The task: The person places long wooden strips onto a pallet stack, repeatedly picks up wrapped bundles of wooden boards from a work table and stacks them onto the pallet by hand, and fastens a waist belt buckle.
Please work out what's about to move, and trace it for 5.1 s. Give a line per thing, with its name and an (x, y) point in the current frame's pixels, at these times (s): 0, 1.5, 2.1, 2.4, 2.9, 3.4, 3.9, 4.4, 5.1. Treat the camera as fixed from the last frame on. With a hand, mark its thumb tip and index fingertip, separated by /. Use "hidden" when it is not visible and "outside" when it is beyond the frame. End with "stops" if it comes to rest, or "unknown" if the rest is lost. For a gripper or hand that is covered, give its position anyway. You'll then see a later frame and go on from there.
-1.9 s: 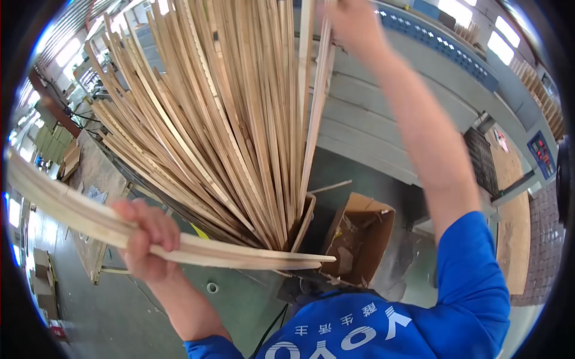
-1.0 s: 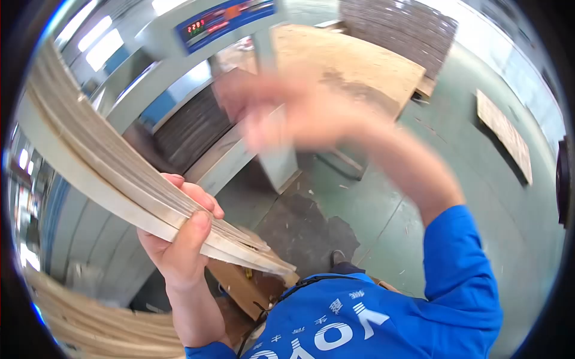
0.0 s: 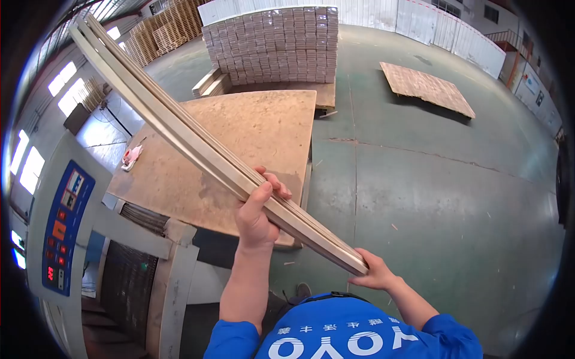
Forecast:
bunch of long wooden strips: (229, 175) (299, 119) (296, 88) (290, 56) outside (314, 4) (310, 5) (287, 3) (287, 3)
left hand: (267, 186)/(263, 167) (306, 72)/(300, 70) (311, 47)/(310, 47) (310, 24)/(309, 24) (308, 49)/(308, 51) (321, 70)/(323, 72) (326, 63)/(326, 66) (335, 70)/(336, 72) (332, 93)/(333, 96)
right hand: (354, 279)/(357, 252) (391, 86)/(383, 93) (360, 63)/(356, 58) (350, 47)/(350, 45) (356, 11)/(355, 10) (345, 2)/(344, 1) (345, 3)/outside (350, 49)/(350, 50) (336, 56)/(336, 58)

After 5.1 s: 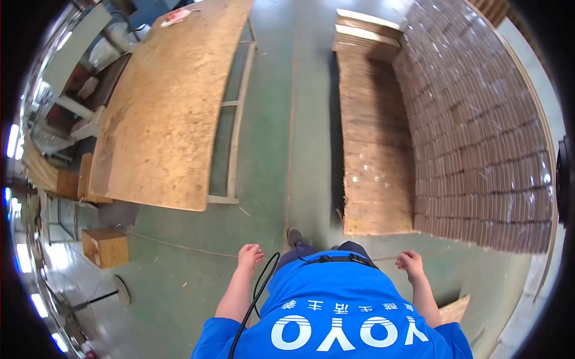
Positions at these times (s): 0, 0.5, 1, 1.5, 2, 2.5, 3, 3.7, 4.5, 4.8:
wrapped board bundle with zigzag mark: (87, 88) (87, 88) (87, 88) (87, 88) (87, 88) (87, 88) (87, 88) (87, 88) (145, 70) (166, 63)
left hand: (258, 245)/(258, 246) (254, 228)/(255, 228) (250, 155)/(250, 158) (236, 106)/(237, 111) (198, 82)/(201, 84) (199, 86)/(201, 86) (198, 84)/(200, 85) (195, 85)/(197, 86) (194, 88)/(196, 88) (194, 78)/(196, 80)
right hand: (402, 255)/(400, 255) (366, 207)/(367, 209) (359, 116)/(358, 120) (326, 82)/(328, 84) (288, 52)/(290, 55) (257, 31)/(258, 34) (249, 31)/(250, 33) (188, 25)/(189, 28) (161, 34)/(164, 36) (187, 35)/(190, 37)

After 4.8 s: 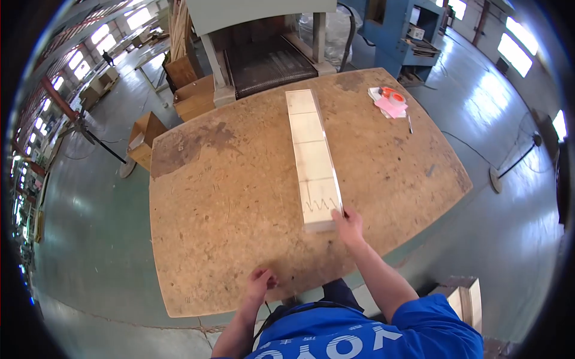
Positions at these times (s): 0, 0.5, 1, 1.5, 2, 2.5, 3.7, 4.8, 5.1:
wrapped board bundle with zigzag mark: (313, 160) (323, 219) (341, 212) (343, 195) (327, 195) (345, 136) (516, 326) (466, 329) (460, 328)
left hand: (269, 270)/(271, 270) (316, 264)/(316, 256) (337, 236)/(326, 210) (343, 194)/(334, 169) (288, 202)/(311, 201) (319, 164)/(335, 144) (501, 311)/(524, 273) (467, 299)/(465, 287) (465, 306)/(469, 289)
right hand: (335, 213)/(338, 212) (349, 280)/(340, 277) (360, 285)/(384, 257) (346, 258)/(369, 223) (350, 261)/(374, 223) (356, 229)/(403, 185) (490, 326)/(500, 287) (449, 352)/(448, 344) (445, 350)/(447, 343)

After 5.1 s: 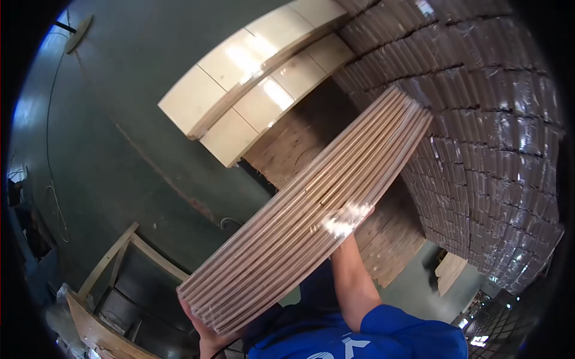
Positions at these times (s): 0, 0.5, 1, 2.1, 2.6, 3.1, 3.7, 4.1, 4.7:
wrapped board bundle with zigzag mark: (314, 211) (321, 164) (297, 145) (274, 145) stops
left hand: (247, 316)/(194, 283) (260, 257)/(223, 227) (253, 201)/(245, 188) (216, 202)/(221, 199) outside outside outside outside outside
right hand: (370, 198)/(350, 177) (362, 167)/(341, 152) (323, 135)/(310, 134) (316, 146)/(310, 152) (185, 357)/(182, 349) outside outside outside outside

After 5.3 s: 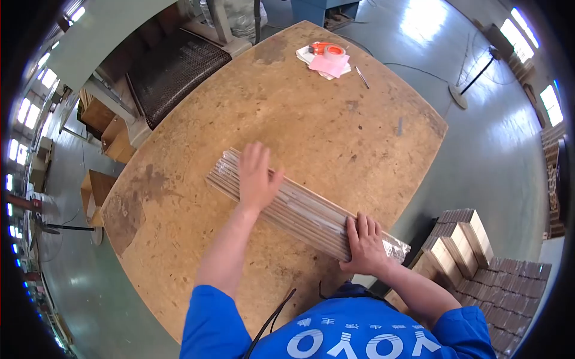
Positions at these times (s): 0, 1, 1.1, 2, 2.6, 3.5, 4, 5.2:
wrapped board bundle: (301, 215) (386, 179) (424, 180) (534, 247) (519, 266) (503, 236) (498, 234) (495, 238)
left hand: (276, 172)/(260, 151) (333, 251)/(338, 182) (346, 260)/(345, 193) (520, 268)/(524, 208) (497, 242)/(490, 221) (493, 211)/(484, 202) (491, 213)/(480, 207) (491, 215)/(482, 216)
right hand: (346, 261)/(353, 218) (391, 269)/(429, 176) (387, 270)/(415, 187) (509, 268)/(509, 223) (513, 284)/(514, 268) (497, 256)/(491, 251) (496, 251)/(489, 248) (494, 252)/(489, 249)

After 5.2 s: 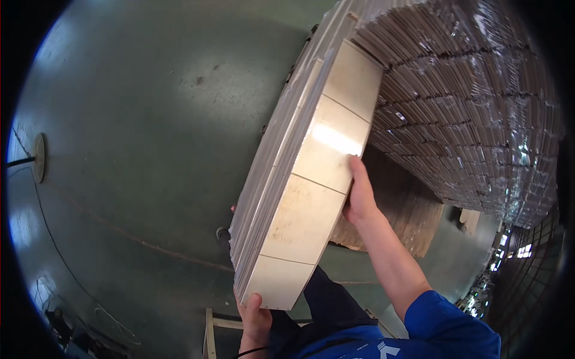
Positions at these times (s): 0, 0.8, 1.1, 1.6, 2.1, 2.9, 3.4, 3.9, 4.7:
wrapped board bundle: (310, 180) (309, 181) (310, 171) (326, 154) (324, 155) (318, 172) (329, 144) (267, 162) (267, 162)
left hand: (257, 298)/(250, 273) (243, 250)/(241, 230) (278, 105)/(275, 103) (323, 60)/(311, 64) (330, 51)/(331, 62) (263, 165)/(260, 152) (320, 54)/(325, 65) (273, 122)/(266, 123) (187, 246)/(189, 233)
right hand: (356, 157)/(332, 156) (316, 222)/(294, 220) (377, 126)/(345, 123) (369, 98)/(347, 97) (367, 93)/(347, 96) (339, 177)/(318, 178) (370, 72)/(353, 75) (347, 173)/(330, 170) (362, 245)/(351, 241)

